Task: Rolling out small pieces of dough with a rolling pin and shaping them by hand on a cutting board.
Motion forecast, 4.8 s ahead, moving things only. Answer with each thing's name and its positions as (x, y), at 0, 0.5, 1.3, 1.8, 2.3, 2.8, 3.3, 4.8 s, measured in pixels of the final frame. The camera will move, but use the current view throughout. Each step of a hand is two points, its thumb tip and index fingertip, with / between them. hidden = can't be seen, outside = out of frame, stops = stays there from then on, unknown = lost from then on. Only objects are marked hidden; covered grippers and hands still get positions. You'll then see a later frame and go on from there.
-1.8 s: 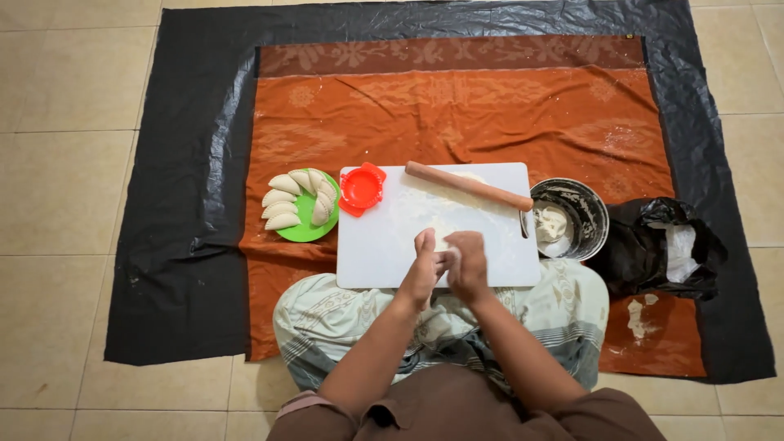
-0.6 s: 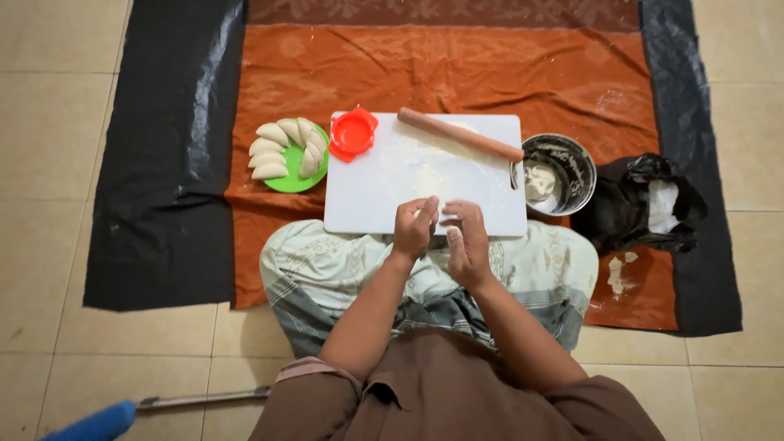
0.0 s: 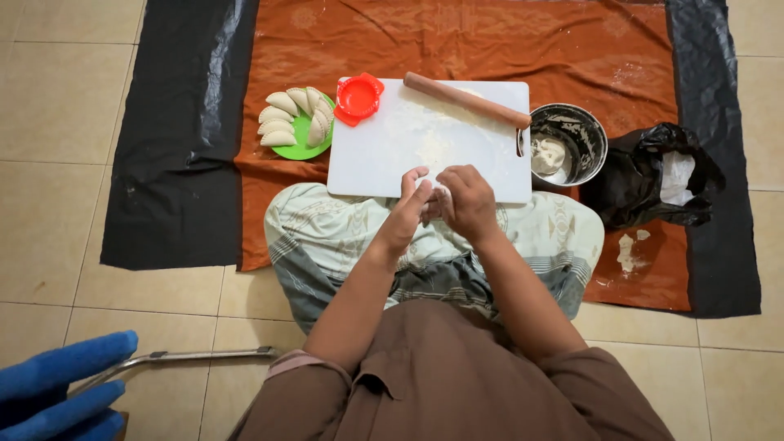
small piece of white dough: (436, 190) (470, 192) (464, 189) (460, 187) (458, 186) (416, 181) (425, 168) (465, 154)
left hand: (427, 179)/(426, 166) (426, 172)/(435, 174) (428, 168)/(428, 191) (412, 167)/(432, 159) (433, 178)/(439, 164) (406, 158)/(421, 174) (416, 155)/(432, 145) (421, 123)/(439, 132)
right hand: (437, 190)/(439, 180) (459, 173)/(453, 190) (443, 199)/(431, 183) (453, 178)/(447, 177) (479, 158)/(473, 158) (450, 205)/(435, 178) (420, 169)/(428, 173) (446, 147)/(463, 155)

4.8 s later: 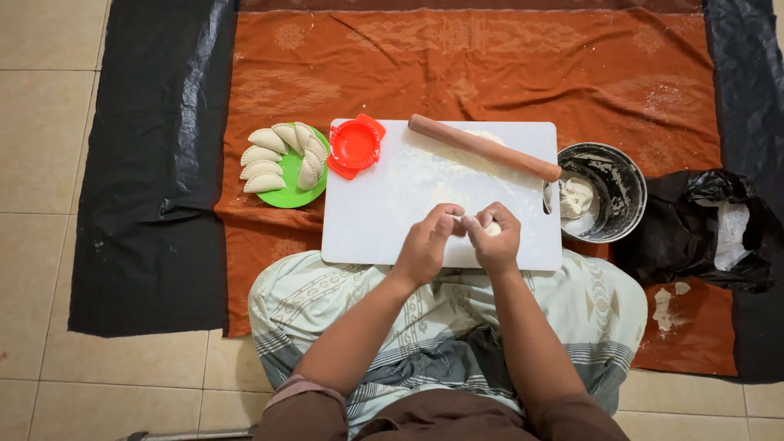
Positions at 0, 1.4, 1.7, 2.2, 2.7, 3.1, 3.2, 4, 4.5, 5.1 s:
small piece of white dough: (490, 228) (476, 223) (423, 216) (433, 224) (433, 228) (423, 232) (426, 232) (414, 239) (440, 222) (447, 215)
left hand: (446, 216)/(464, 215) (457, 216)/(462, 199) (431, 207)/(434, 205) (430, 196)/(439, 206) (428, 200)/(436, 192) (428, 200)/(419, 188) (428, 206)/(415, 187) (393, 203)/(414, 228) (438, 218)/(443, 196) (444, 224)/(447, 196)
right hand: (468, 218)/(488, 230) (502, 205)/(485, 200) (484, 252)/(455, 201) (442, 234)/(445, 204) (424, 236)/(431, 221) (420, 242)/(431, 233) (423, 240)/(432, 228) (417, 250)/(423, 241) (439, 232)/(452, 217) (462, 228)/(471, 215)

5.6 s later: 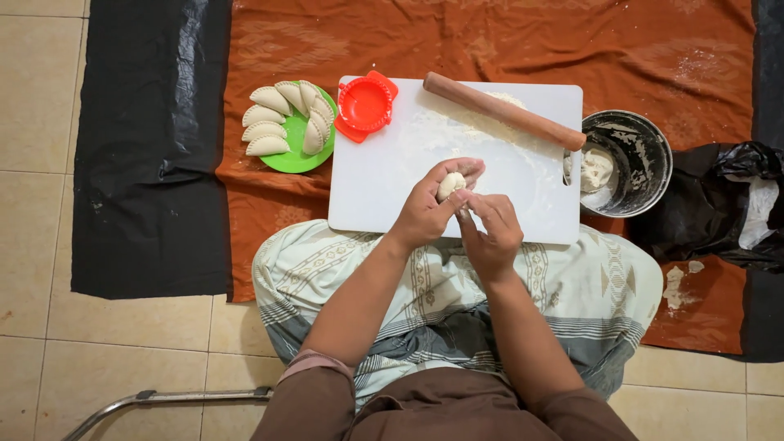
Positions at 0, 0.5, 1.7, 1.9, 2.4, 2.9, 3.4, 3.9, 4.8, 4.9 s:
left hand: (468, 190)/(473, 157) (464, 196)/(473, 167) (454, 187)/(448, 150) (450, 180)/(443, 147) (448, 185)/(441, 158) (449, 186)/(467, 174) (469, 194)/(460, 175) (448, 179)/(444, 162) (457, 193)/(448, 164) (455, 195)/(445, 162)
right hand: (457, 202)/(465, 196) (459, 209)/(471, 198) (455, 202)/(474, 198) (457, 201)/(473, 198) (456, 202)/(471, 201) (469, 194)/(488, 183) (470, 200)/(489, 189) (460, 205)/(478, 200) stops

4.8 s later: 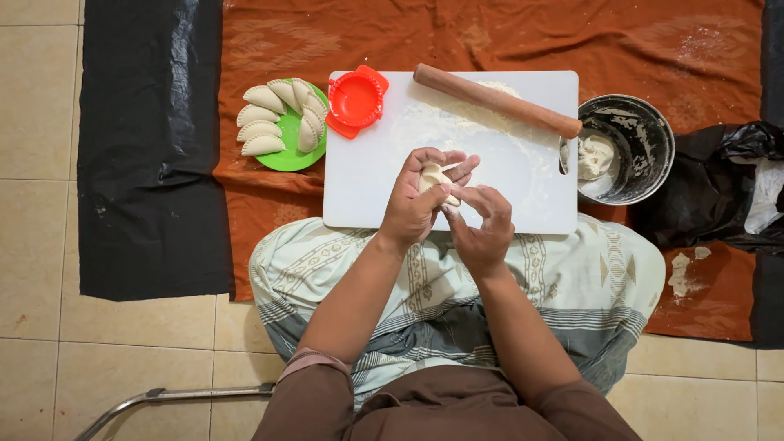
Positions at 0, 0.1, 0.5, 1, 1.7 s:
right hand: (444, 201)/(473, 186) (444, 201)/(476, 187) (455, 198)/(479, 185) (449, 196)/(463, 191) (458, 214)/(466, 196)

